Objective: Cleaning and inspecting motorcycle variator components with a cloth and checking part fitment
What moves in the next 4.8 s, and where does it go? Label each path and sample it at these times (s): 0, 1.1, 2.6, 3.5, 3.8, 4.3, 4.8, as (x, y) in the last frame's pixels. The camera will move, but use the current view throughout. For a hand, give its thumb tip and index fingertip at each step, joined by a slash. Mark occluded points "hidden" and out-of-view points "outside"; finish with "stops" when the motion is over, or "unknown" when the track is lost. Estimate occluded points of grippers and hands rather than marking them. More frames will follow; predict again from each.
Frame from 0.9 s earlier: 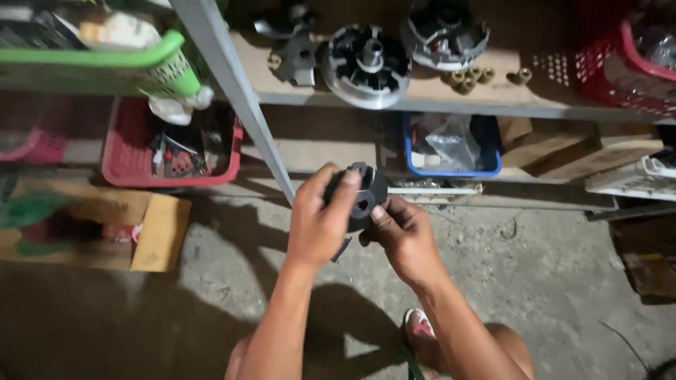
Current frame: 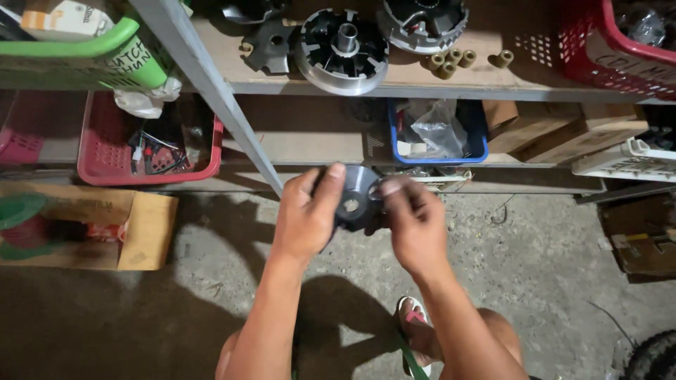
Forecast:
black round variator ramp plate: (353, 197) (345, 201) (347, 200) (364, 190) (383, 227) (362, 164) (342, 182)
dark purple cloth: hidden (323, 244) (330, 245) (350, 237) (394, 266) (354, 226) (346, 232)
left hand: (342, 171)/(342, 206) (335, 161)/(333, 195) (343, 164)/(338, 204) (333, 156)/(355, 167) (390, 201)/(371, 233) (336, 166)/(350, 168) (329, 151)/(338, 166)
right hand: (382, 182)/(374, 190) (394, 187)/(389, 173) (378, 192)/(376, 183) (398, 186)/(389, 172) (392, 187)/(390, 166) (364, 200)/(364, 198) (351, 206)/(346, 213)

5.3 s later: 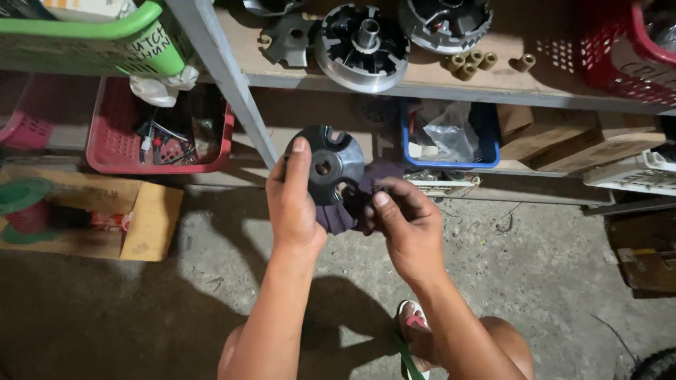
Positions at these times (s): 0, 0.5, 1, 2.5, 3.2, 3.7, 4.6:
black round variator ramp plate: (325, 165) (327, 167) (337, 169) (366, 173) (399, 169) (407, 193) (432, 184)
dark purple cloth: (338, 215) (334, 222) (343, 220) (356, 228) (358, 240) (360, 225) (339, 236)
left hand: (302, 142)/(315, 153) (302, 145)/(313, 156) (313, 146)/(324, 160) (339, 159)/(358, 161) (387, 194)/(396, 179) (400, 230)/(405, 162) (340, 134)/(338, 130)
right hand: (382, 197)/(378, 187) (371, 206)/(372, 187) (367, 207)/(365, 198) (383, 188)/(374, 198) (406, 193)/(399, 165) (377, 229)/(404, 152) (429, 189)/(431, 147)

